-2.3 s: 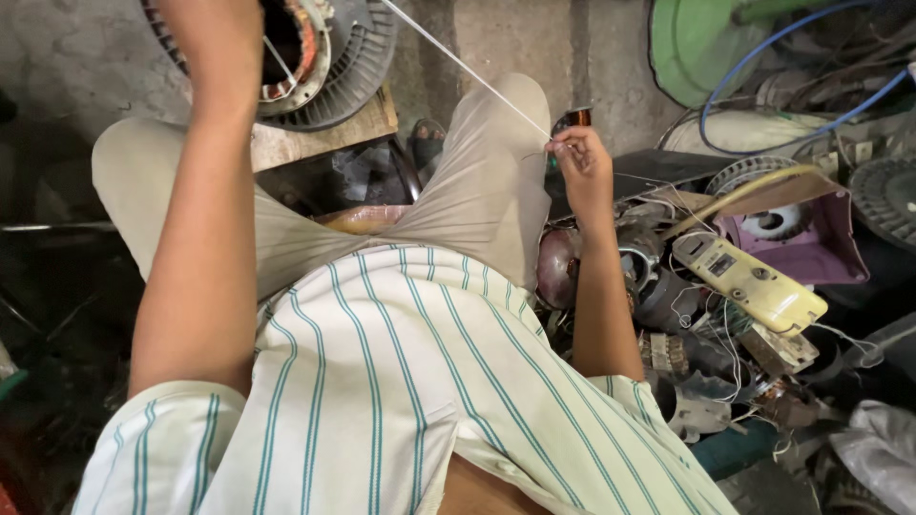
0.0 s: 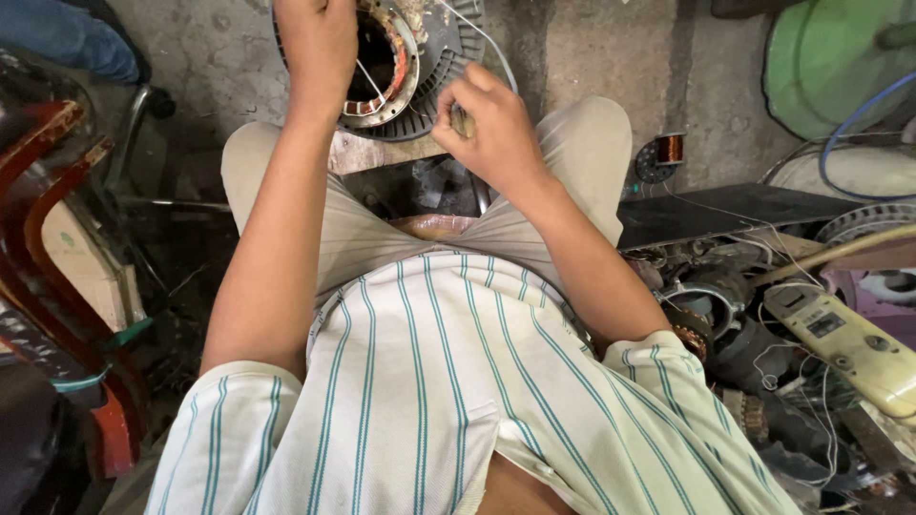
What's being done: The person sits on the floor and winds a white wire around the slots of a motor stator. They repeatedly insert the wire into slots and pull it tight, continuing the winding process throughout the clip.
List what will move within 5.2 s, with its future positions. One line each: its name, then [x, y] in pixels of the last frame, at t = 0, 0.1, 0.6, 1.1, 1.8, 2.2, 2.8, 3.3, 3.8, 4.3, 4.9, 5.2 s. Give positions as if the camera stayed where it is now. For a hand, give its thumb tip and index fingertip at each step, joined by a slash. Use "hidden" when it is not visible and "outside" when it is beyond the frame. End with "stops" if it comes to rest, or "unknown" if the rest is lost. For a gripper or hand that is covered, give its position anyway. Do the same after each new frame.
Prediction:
white string: [491, 42] [486, 39] [490, 39] [476, 33] [470, 40] [445, 31] outside outside outside outside [389, 126] [376, 103]
left hand: outside/[326, 3] outside/[325, 2] outside outside/[329, 5] outside outside outside outside outside outside outside outside
right hand: [442, 122]/[451, 110] [441, 121]/[452, 109] [436, 121]/[446, 107] [437, 100]/[444, 92] [412, 122]/[402, 103] [395, 118]/[395, 93] [363, 81]/[360, 64] [384, 68]/[391, 62] [371, 81]/[377, 68] [346, 32]/[354, 25] [449, 207]/[447, 197] [409, 132]/[415, 108]

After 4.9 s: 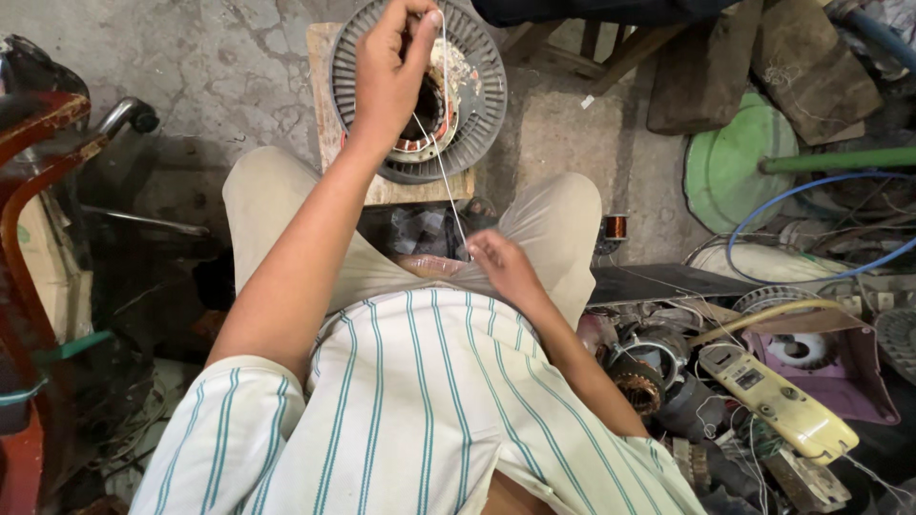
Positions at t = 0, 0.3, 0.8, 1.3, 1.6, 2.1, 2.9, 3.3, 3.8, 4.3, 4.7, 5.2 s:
white string: [442, 169] [442, 149] [464, 153] [470, 100] [436, 89] [430, 83] [426, 118] [434, 129] [475, 102] [474, 118] [476, 126] [512, 164]
left hand: [436, 18]/[432, 21] [440, 20]/[437, 23] [460, 36]/[458, 37] [447, 27]/[450, 24] [433, 4]/[439, 6] [422, 92]/[415, 16] [413, 83]/[424, 46] [420, 76]/[427, 55] [445, 93]/[448, 54] [422, 89]/[425, 67] [421, 63]/[423, 48] [449, 91]/[446, 70]
right hand: [471, 247]/[470, 238] [462, 176]/[472, 158] [495, 179]/[494, 197] [495, 56]/[485, 76] [465, 46]/[456, 53] [442, 19]/[429, 42] [439, 69]/[425, 85] [437, 84]/[424, 100] [526, 67]/[507, 91] [515, 139]/[507, 160] [512, 160]/[512, 182] [589, 223]/[589, 241]

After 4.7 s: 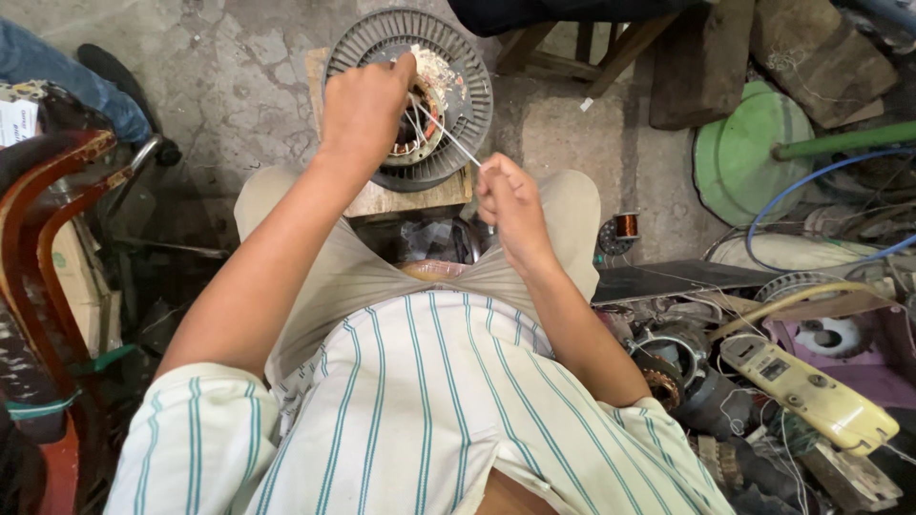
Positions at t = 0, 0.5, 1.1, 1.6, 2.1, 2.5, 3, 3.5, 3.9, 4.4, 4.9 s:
white string: [452, 139] [484, 169] [545, 211] [566, 245] [476, 193] [523, 208] [519, 199] [459, 200] [453, 211] [459, 196] [457, 194]
left hand: [398, 86]/[397, 72] [421, 107]/[417, 88] [428, 163]/[420, 104] [425, 152]/[417, 141] [434, 147]/[418, 119] [432, 137]/[416, 129] [425, 119]/[404, 127] [414, 110]/[392, 117] [421, 107]/[398, 107] stops
right hand: [488, 168]/[490, 188] [562, 219]/[565, 237] [681, 291]/[680, 306] [709, 342]/[684, 355] [543, 251]/[545, 263] [671, 280]/[669, 301] [663, 268]/[650, 288] [458, 296]/[463, 292] [451, 303]/[456, 297] [458, 293]/[465, 294] [452, 286]/[458, 287]

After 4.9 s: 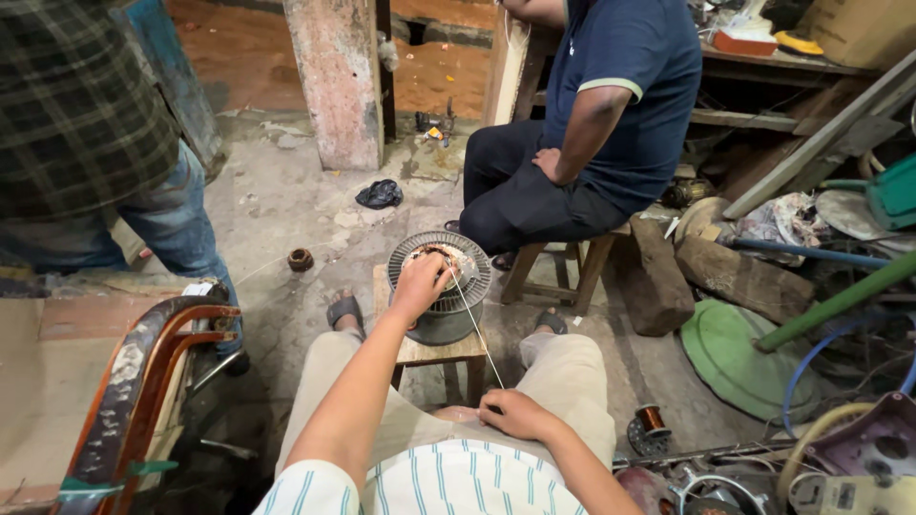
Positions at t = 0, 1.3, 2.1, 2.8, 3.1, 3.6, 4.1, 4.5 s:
white string: [478, 329] [482, 326] [482, 329] [481, 329] [487, 305] [476, 310] [490, 295] [504, 310]
right hand: [480, 416]/[485, 420] [486, 403]/[492, 409] [487, 406]/[494, 414] [490, 407]/[495, 414] [476, 387]/[482, 385] [498, 347]/[493, 357] [563, 321]/[550, 324] [592, 331]/[584, 329]

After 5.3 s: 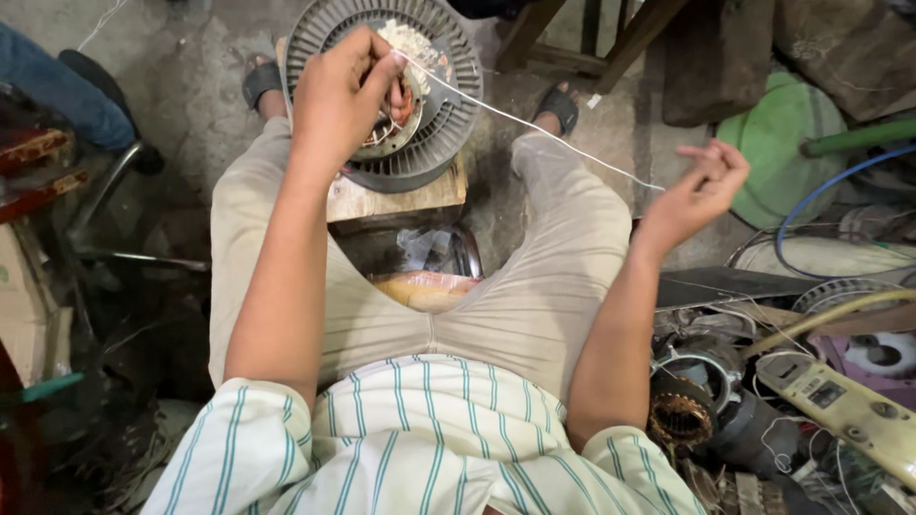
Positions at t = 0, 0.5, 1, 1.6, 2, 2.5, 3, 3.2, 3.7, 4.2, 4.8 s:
white string: [527, 124] [446, 109] [442, 104] [444, 104] [419, 100] [408, 110] [407, 113] [411, 118] [410, 120] [396, 111] [378, 79]
left hand: [399, 57]/[390, 71] [395, 59]/[388, 71] [397, 61]/[394, 71] [387, 57]/[388, 63] [373, 66]/[373, 67] [375, 81]/[373, 87] [386, 94]/[375, 100] [385, 92]/[377, 98] [386, 95]/[376, 100] [377, 90]/[365, 97] [368, 78]/[358, 82]
right hand: [708, 153]/[703, 146] [439, 159]/[442, 150] [434, 162]/[435, 148] [426, 155]/[429, 144] [413, 149]/[422, 145] [406, 159]/[418, 158] [419, 161]/[426, 158] [426, 161]/[429, 156] [418, 160]/[430, 162] [411, 147]/[424, 141] [389, 113]/[397, 102]

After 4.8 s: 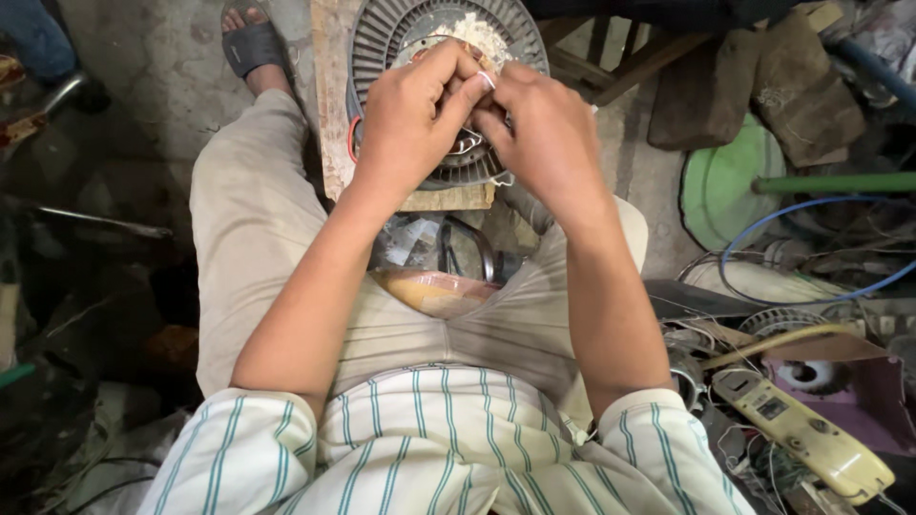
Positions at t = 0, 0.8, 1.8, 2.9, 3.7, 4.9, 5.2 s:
white string: [484, 80] [466, 128] [476, 46] [461, 113] [457, 117] [571, 272] [550, 258]
left hand: [482, 79]/[468, 81] [456, 59]/[442, 61] [451, 53]/[436, 57] [457, 48]/[443, 59] [446, 39]/[437, 47] [467, 132]/[486, 94] [464, 140]/[487, 109]
right hand: [479, 115]/[490, 105] [473, 125]/[485, 101] [484, 102]/[491, 94] [470, 100]/[475, 90] [448, 62]/[455, 53] [696, 375]/[691, 378] [633, 354]/[628, 358]

